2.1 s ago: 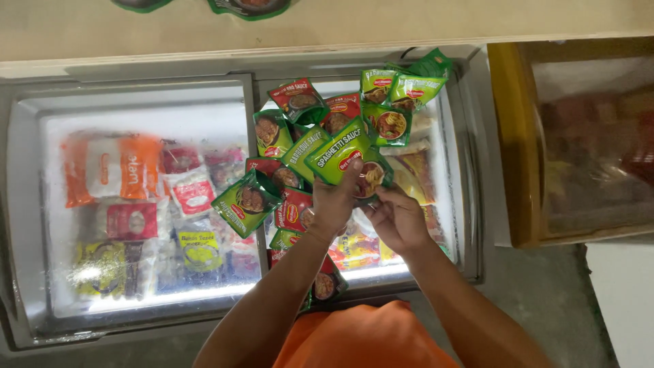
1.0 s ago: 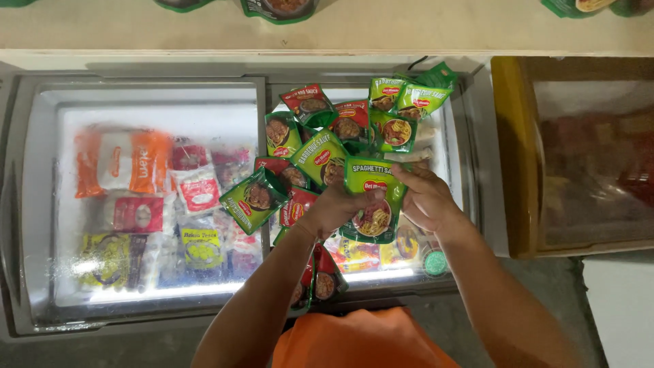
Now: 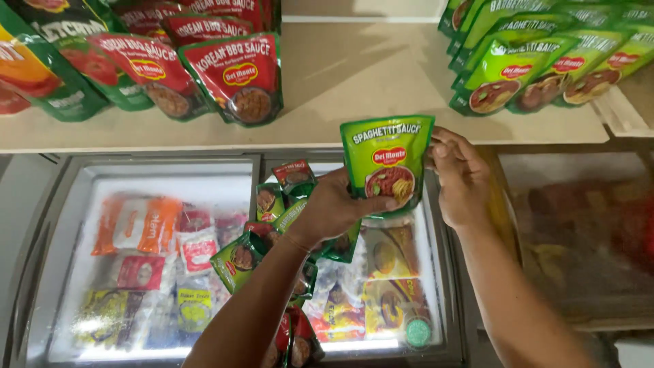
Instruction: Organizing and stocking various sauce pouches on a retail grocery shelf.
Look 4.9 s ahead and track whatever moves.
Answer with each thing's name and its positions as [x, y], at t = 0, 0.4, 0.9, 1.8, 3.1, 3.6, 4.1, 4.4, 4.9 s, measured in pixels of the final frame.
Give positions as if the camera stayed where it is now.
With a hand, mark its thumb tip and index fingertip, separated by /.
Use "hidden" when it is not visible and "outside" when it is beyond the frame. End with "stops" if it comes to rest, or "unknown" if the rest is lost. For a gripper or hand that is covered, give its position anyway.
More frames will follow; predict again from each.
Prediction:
green Del Monte spaghetti sauce pouch: [387, 167] [403, 79] [421, 34] [430, 33] [437, 35] [417, 35] [398, 27] [406, 24] [419, 24]
left hand: [394, 206]/[392, 185] [410, 110]/[391, 91] [420, 57]/[415, 35] [428, 51]/[417, 29] [430, 65]/[409, 55] [412, 62]/[393, 49] [394, 51]/[376, 40] [405, 46]/[390, 37] [414, 43]/[403, 24]
right hand: [442, 149]/[434, 133] [413, 129]/[439, 91] [403, 138]/[418, 114] [405, 137]/[414, 118] stops

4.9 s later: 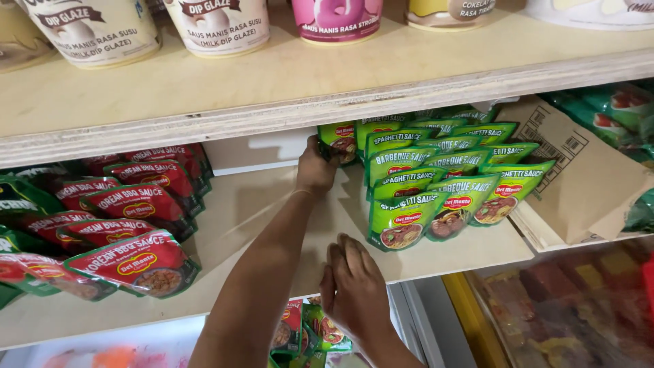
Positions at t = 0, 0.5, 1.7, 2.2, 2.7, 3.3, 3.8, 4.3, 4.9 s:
green Del Monte barbeque sauce pouch: hidden hidden [259, 339] [287, 344] [290, 367] outside outside outside outside
left hand: [339, 156]/[326, 141] [340, 156]/[329, 149] outside/[265, 338] outside/[297, 359] outside outside outside outside outside
right hand: [328, 267]/[335, 245] [330, 265]/[335, 247] [316, 347]/[323, 304] outside/[304, 343] outside/[318, 359] outside outside [310, 356]/[280, 367] outside/[288, 356]

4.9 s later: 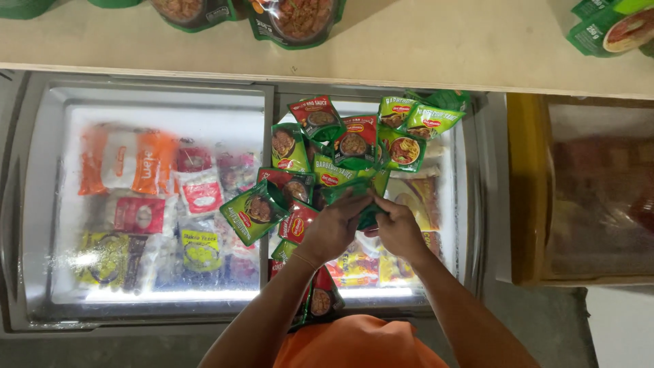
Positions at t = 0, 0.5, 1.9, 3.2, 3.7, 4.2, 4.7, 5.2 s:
green Del Monte barbeque sauce pouch: [355, 199] [364, 194] [526, 151] outside outside outside outside outside
left hand: [357, 215]/[371, 197] [347, 213]/[356, 192] [508, 181]/[501, 161] outside outside outside outside [505, 54]/[492, 5]
right hand: [376, 216]/[366, 192] [368, 216]/[367, 193] [504, 171]/[504, 153] [493, 155]/[539, 87] [487, 154]/[531, 88] [488, 158]/[531, 89] [489, 156]/[537, 91] [490, 155]/[542, 89]

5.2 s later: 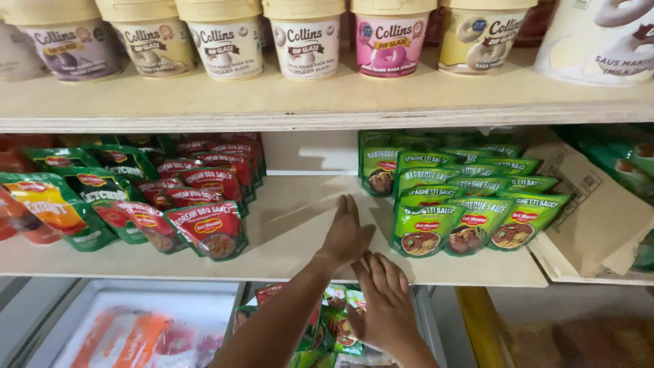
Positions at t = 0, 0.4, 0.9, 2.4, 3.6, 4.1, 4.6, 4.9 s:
green Del Monte barbeque sauce pouch: [258, 340] [258, 340] [258, 340] [254, 331] [248, 365] outside outside [325, 357]
left hand: [372, 230]/[354, 204] [337, 313]/[340, 300] outside/[271, 344] [278, 333]/[289, 336] [291, 342]/[295, 307] [281, 350]/[301, 350] outside outside/[342, 355]
right hand: [346, 304]/[358, 256] [352, 301]/[355, 257] [327, 331]/[336, 298] outside/[300, 336] [303, 335]/[276, 334] [295, 339]/[292, 342] [321, 321]/[339, 342] [333, 299]/[357, 320]

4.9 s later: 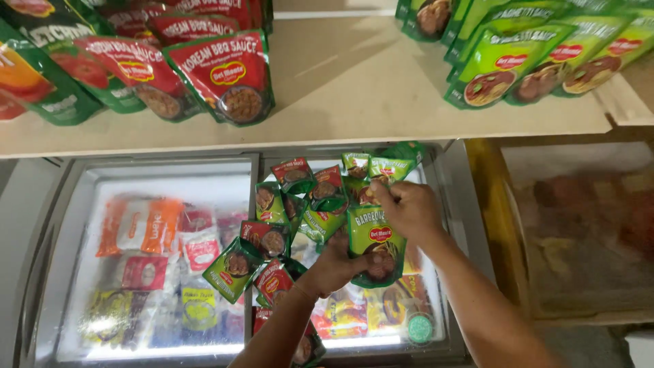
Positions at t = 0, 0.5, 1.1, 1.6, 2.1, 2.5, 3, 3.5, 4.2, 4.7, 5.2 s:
green Del Monte barbeque sauce pouch: [377, 244] [403, 101] [426, 33] [436, 29] [435, 31] [434, 23] stops
green Del Monte barbeque sauce pouch: [337, 230] [337, 230] [337, 230] [337, 230] [337, 230] [337, 230] [337, 230] [327, 227] [319, 242] [320, 225] [307, 223]
left hand: [379, 257]/[383, 241] [404, 118]/[400, 98] [421, 42]/[421, 22] [434, 52]/[414, 28] [424, 71]/[398, 37] [423, 147]/[419, 123] [337, 244]/[312, 210] [317, 237]/[306, 229] [318, 218]/[334, 228] [307, 210]/[310, 210] [303, 207]/[316, 203]
right hand: [374, 188]/[396, 208] [446, 135]/[443, 156] [425, 145]/[430, 162] [425, 146]/[431, 163] [425, 145]/[430, 161] [426, 146]/[427, 160] [357, 236]/[361, 237] [331, 254]/[337, 241] [325, 248]/[326, 239] [341, 228]/[339, 222] [329, 241]/[326, 235]

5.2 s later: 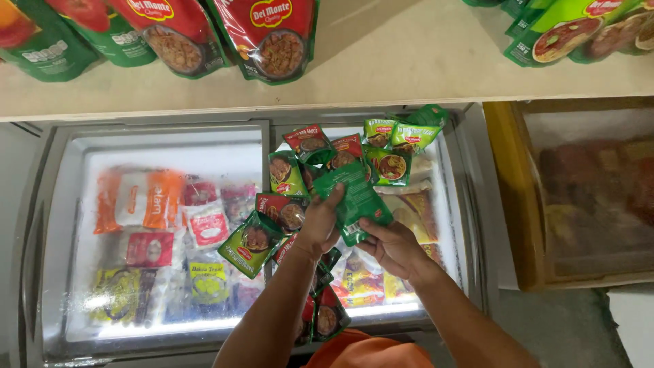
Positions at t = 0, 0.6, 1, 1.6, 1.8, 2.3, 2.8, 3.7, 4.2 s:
green Del Monte barbeque sauce pouch: [353, 202] [379, 209] [360, 211] [399, 200] [441, 164] [483, 22] outside [513, 7] [510, 15]
left hand: [340, 185]/[351, 182] [359, 186]/[355, 185] [330, 186]/[351, 193] [381, 174]/[377, 171] [428, 142]/[423, 135] outside outside [495, 51]/outside [493, 57]/outside
right hand: [367, 221]/[360, 215] [396, 202]/[362, 214] [378, 214]/[359, 220] [413, 208]/[389, 206] [448, 185]/[437, 167] [487, 143]/[494, 119] [475, 162]/[481, 126] [479, 170]/[486, 130] [470, 171]/[477, 133]

